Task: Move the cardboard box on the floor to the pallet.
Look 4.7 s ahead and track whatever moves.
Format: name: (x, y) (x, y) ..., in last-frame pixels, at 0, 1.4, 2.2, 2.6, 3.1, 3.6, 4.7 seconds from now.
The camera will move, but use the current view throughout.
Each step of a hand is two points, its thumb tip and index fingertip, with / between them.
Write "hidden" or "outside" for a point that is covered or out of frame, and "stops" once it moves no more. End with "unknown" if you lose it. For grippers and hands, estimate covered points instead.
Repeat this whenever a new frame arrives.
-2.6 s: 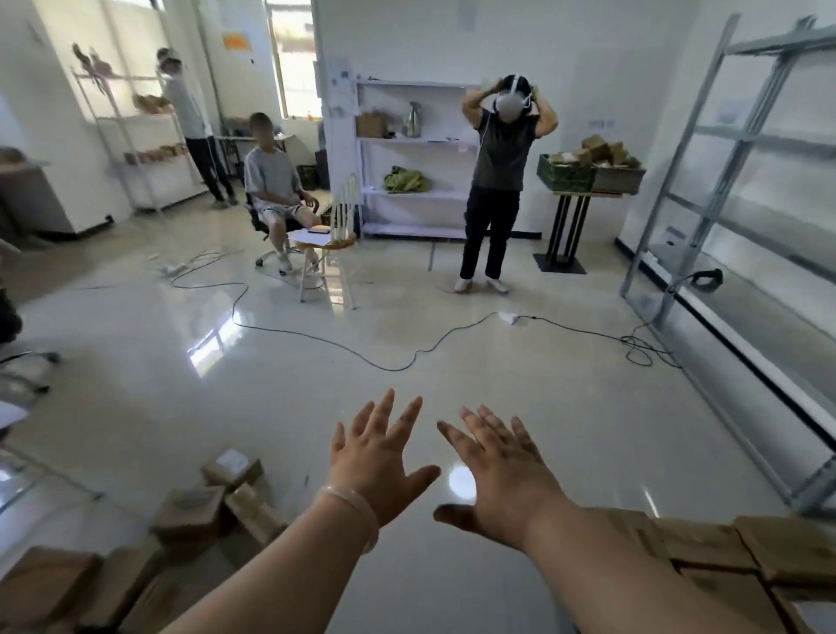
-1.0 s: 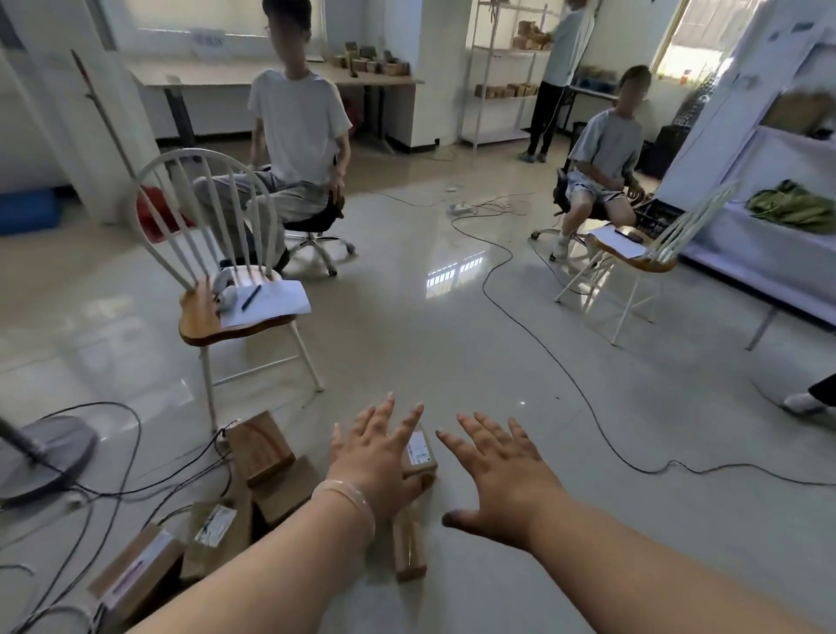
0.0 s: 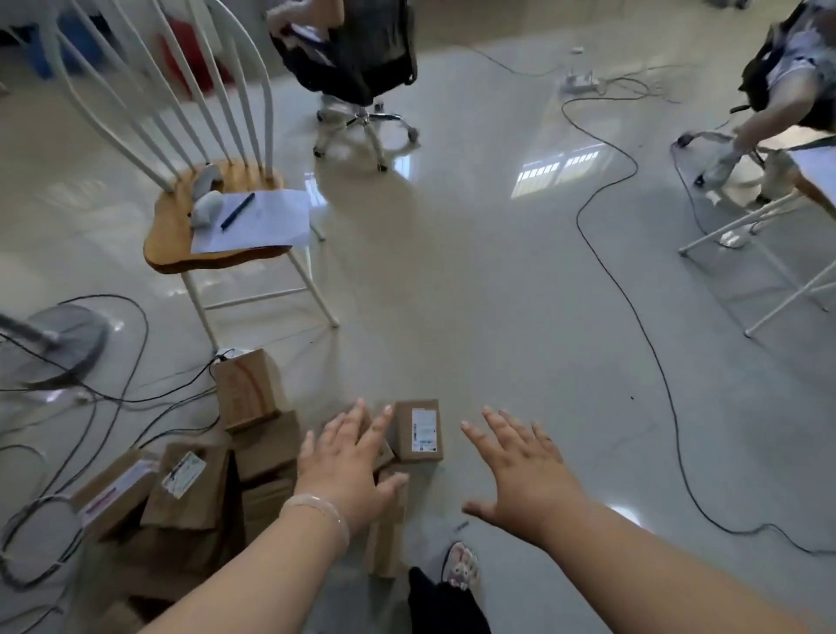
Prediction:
small cardboard box with white shipping label: (418, 430) (435, 402) (630, 420) outside hidden hidden hidden
left hand: (406, 464)/(385, 396) (426, 424)/(427, 385) (573, 452)/(625, 367) outside unknown
right hand: (458, 492)/(464, 410) (436, 424)/(452, 389) (605, 479)/(698, 411) outside unknown

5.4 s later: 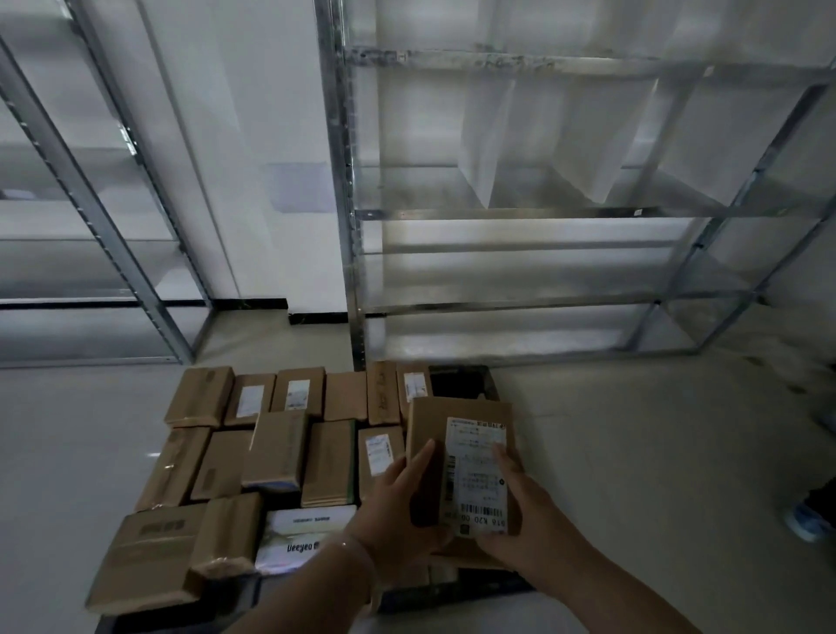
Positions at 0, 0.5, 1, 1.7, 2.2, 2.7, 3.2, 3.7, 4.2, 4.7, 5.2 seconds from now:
small cardboard box with white shipping label: (461, 476) (466, 417) (449, 441) (431, 468) (427, 454) (423, 436) (423, 436) hidden hidden hidden hidden
left hand: (446, 528)/(430, 433) (457, 451)/(440, 390) (443, 465)/(429, 438) (429, 493)/(420, 470) (428, 496)/(422, 469) (419, 466)/(404, 438) (388, 407)/(346, 372) outside unknown
right hand: (469, 533)/(492, 439) (474, 454)/(486, 398) (457, 462)/(464, 428) (438, 494)/(442, 463) (440, 505)/(438, 469) (428, 477)/(425, 437) (395, 436)/(367, 384) outside unknown

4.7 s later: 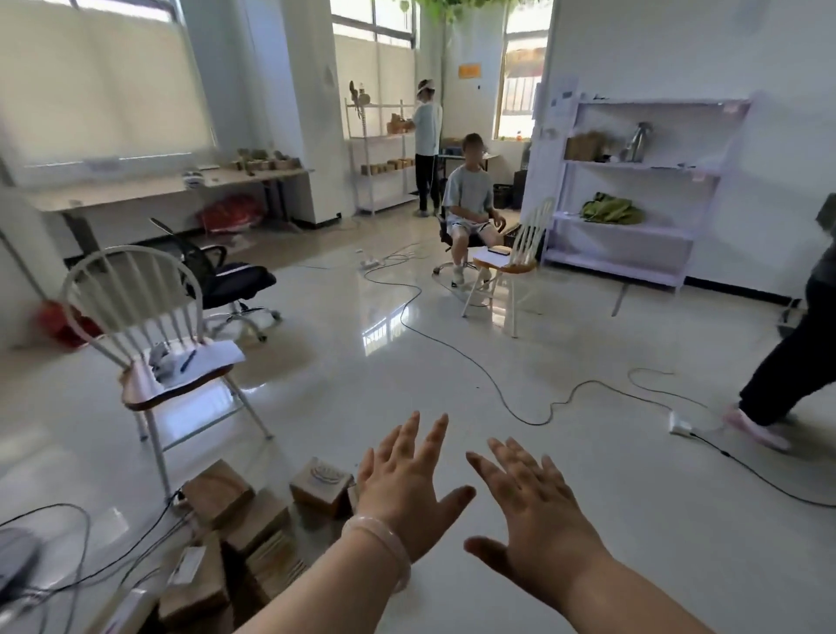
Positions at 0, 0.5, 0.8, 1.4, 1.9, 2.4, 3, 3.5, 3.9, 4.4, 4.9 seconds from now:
cardboard box with black arc print: (321, 486) (321, 486) (321, 486) (321, 486) (321, 486) (321, 486) (318, 484) (315, 420) (334, 326) (420, 295) (637, 403)
left hand: (470, 481)/(441, 408) (439, 444)/(404, 394) (380, 418)/(350, 378) (307, 383)/(285, 352) (311, 362)/(287, 349) (315, 424)/(292, 417) (329, 489)/(308, 478) (321, 429)/(305, 411) (338, 339)/(324, 317) (413, 315)/(414, 281) (600, 426)/(638, 366)
right hand: (460, 526)/(472, 439) (444, 477)/(438, 410) (385, 446)/(378, 390) (309, 397)/(306, 358) (319, 370)/(310, 348) (326, 420)/(317, 405) (330, 486)/(320, 465) (324, 426)/(323, 402) (342, 335)/(347, 310) (421, 306)/(439, 274) (619, 416)/(687, 377)

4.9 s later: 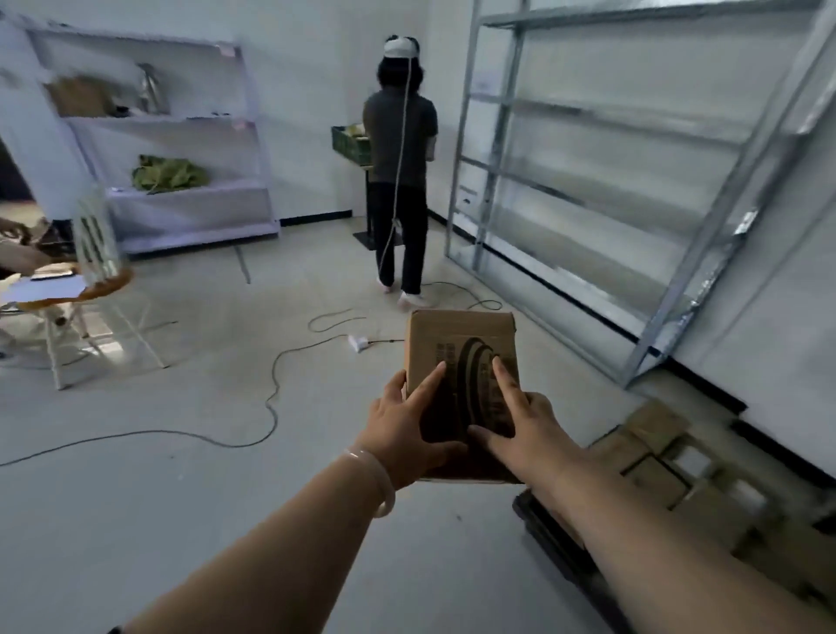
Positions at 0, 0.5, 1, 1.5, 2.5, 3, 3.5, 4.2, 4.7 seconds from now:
cardboard box with black arc print: (461, 393) outside outside outside outside outside outside outside hidden
left hand: (461, 444)/(444, 361) outside outside outside outside outside outside outside outside/(759, 574)
right hand: (466, 421)/(502, 351) outside outside outside outside outside outside outside outside/(793, 603)

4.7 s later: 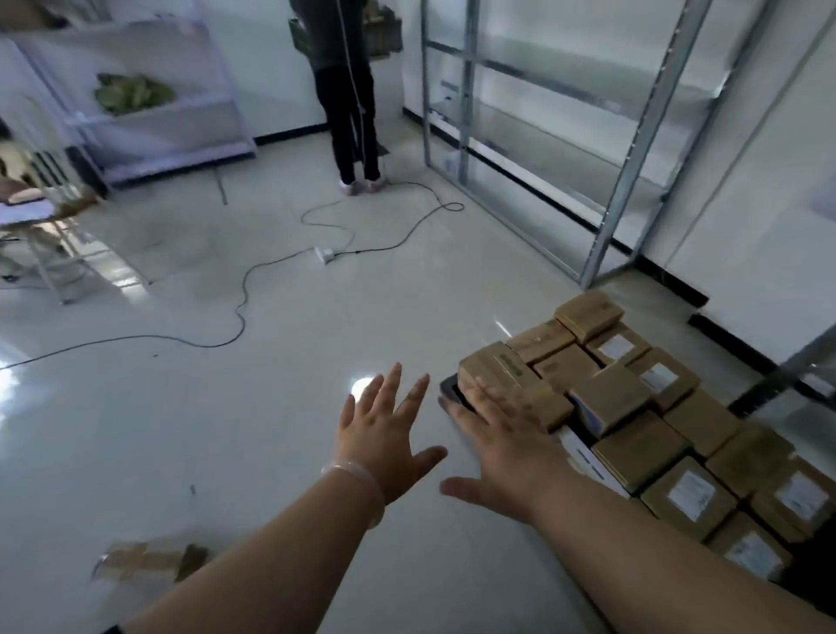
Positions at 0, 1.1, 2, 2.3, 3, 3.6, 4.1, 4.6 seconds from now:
long narrow taped cardboard box: (150, 563) (150, 563) (150, 563) (150, 563) (145, 559) (21, 521) outside outside
left hand: (446, 440)/(423, 366) outside outside outside (155, 563)/(123, 570) (36, 530)/outside outside outside
right hand: (433, 473)/(440, 385) outside outside (28, 532)/(13, 515) (155, 564)/(131, 546) (35, 526)/(7, 499) outside outside

